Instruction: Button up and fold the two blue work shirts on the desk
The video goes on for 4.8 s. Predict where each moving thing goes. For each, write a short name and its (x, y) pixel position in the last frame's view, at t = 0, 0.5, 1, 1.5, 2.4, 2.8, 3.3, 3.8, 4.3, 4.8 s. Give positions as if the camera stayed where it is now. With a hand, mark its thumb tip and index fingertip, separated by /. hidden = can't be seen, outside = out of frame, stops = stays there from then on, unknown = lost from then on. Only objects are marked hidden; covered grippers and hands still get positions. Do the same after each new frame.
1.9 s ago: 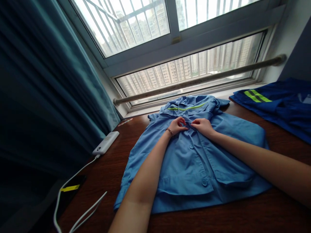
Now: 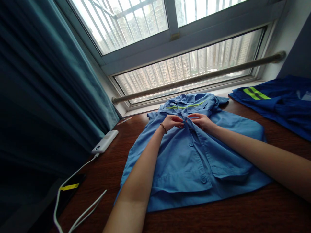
left hand: (184, 125)/(183, 122) (186, 126)/(185, 123) (187, 126)/(186, 123) (187, 124)/(189, 119) (183, 121)/(185, 121) (184, 122)/(186, 120) (180, 123)/(184, 122) (172, 120)/(176, 116) (185, 142)/(185, 138) (186, 133)/(184, 131)
right hand: (189, 122)/(188, 117) (188, 123)/(186, 120) (188, 122)/(188, 122) (187, 122)/(186, 122) (188, 123)/(189, 124) (188, 123)/(189, 123) (187, 133)/(188, 128) (189, 133)/(190, 133) (190, 132)/(189, 130) (193, 130)/(191, 128)

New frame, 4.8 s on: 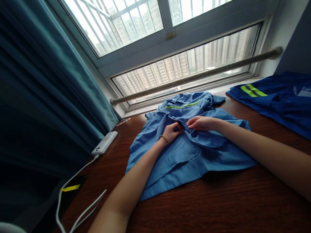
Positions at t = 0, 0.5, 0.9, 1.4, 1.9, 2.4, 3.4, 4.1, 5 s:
left hand: (183, 132)/(181, 130) (183, 129)/(183, 126) (181, 127)/(181, 123) (182, 127)/(180, 125) (180, 130)/(181, 125) (181, 131)/(176, 132) (178, 128)/(177, 129) (177, 129)/(178, 127) (169, 135)/(172, 138)
right hand: (190, 129)/(187, 127) (185, 124)/(184, 122) (185, 123)/(185, 119) (185, 123)/(183, 121) (181, 128)/(180, 128) (180, 129)/(178, 127) (182, 127)/(181, 129) (182, 126)/(181, 127) (191, 152)/(183, 146)

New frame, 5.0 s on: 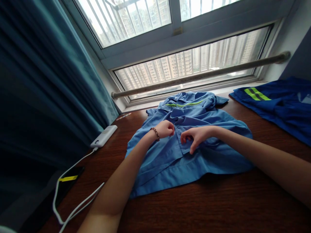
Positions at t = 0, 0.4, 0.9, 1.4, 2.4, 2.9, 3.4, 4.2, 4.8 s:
left hand: (170, 133)/(173, 136) (178, 143)/(179, 145) (194, 151)/(190, 145) (190, 139)/(187, 135) (188, 139)/(184, 135) (184, 136)/(180, 130) (184, 138)/(181, 129) (182, 127)/(182, 122) (181, 131)/(182, 125)
right hand: (192, 151)/(184, 144) (189, 136)/(190, 135) (188, 124)/(187, 122) (193, 128)/(189, 125) (189, 125)/(187, 125) (192, 125)/(189, 123) (188, 129)/(184, 126) (186, 122)/(184, 118) (184, 127)/(183, 124)

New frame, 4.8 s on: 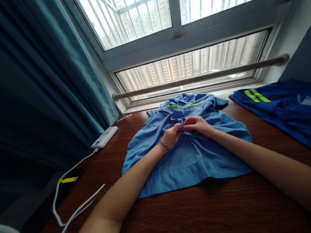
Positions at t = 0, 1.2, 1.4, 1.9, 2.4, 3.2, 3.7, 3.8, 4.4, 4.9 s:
left hand: (182, 133)/(183, 127) (184, 132)/(180, 132) (183, 132)/(181, 131) (180, 130)/(182, 129) (178, 130)/(181, 127) (181, 130)/(183, 127) (180, 130)/(178, 132) (181, 131)/(179, 133) (182, 133)/(178, 134) (179, 131)/(179, 132)
right hand: (185, 128)/(184, 125) (183, 130)/(183, 128) (184, 129)/(184, 129) (185, 129)/(183, 130) (185, 130)/(180, 127) (187, 128)/(183, 128) (185, 129)/(182, 128) (185, 129)/(183, 129) (185, 129)/(185, 132) (185, 129)/(185, 131)

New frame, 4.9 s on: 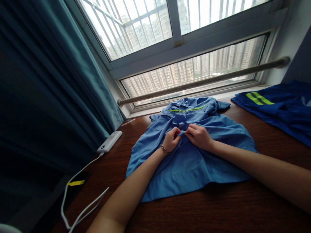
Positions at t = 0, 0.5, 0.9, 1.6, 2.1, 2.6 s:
left hand: (181, 135)/(181, 136) (182, 137)/(180, 138) (182, 138)/(181, 139) (183, 138)/(180, 140) (179, 144)/(180, 137) (126, 190)/(135, 174)
right hand: (187, 133)/(187, 135) (186, 134)/(188, 137) (187, 135)/(189, 138) (192, 125)/(192, 128) (192, 132)/(192, 131) (245, 145)/(238, 140)

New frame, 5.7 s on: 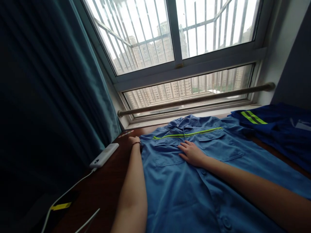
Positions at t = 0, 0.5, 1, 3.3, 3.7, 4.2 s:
light blue work shirt: (202, 170) (202, 169) (201, 170) (195, 167) stops
left hand: (137, 136)/(137, 136) (148, 126)/(148, 130) (142, 127)/(136, 122) (173, 124)/(178, 126) (171, 122)/(177, 123) (166, 125)/(164, 122)

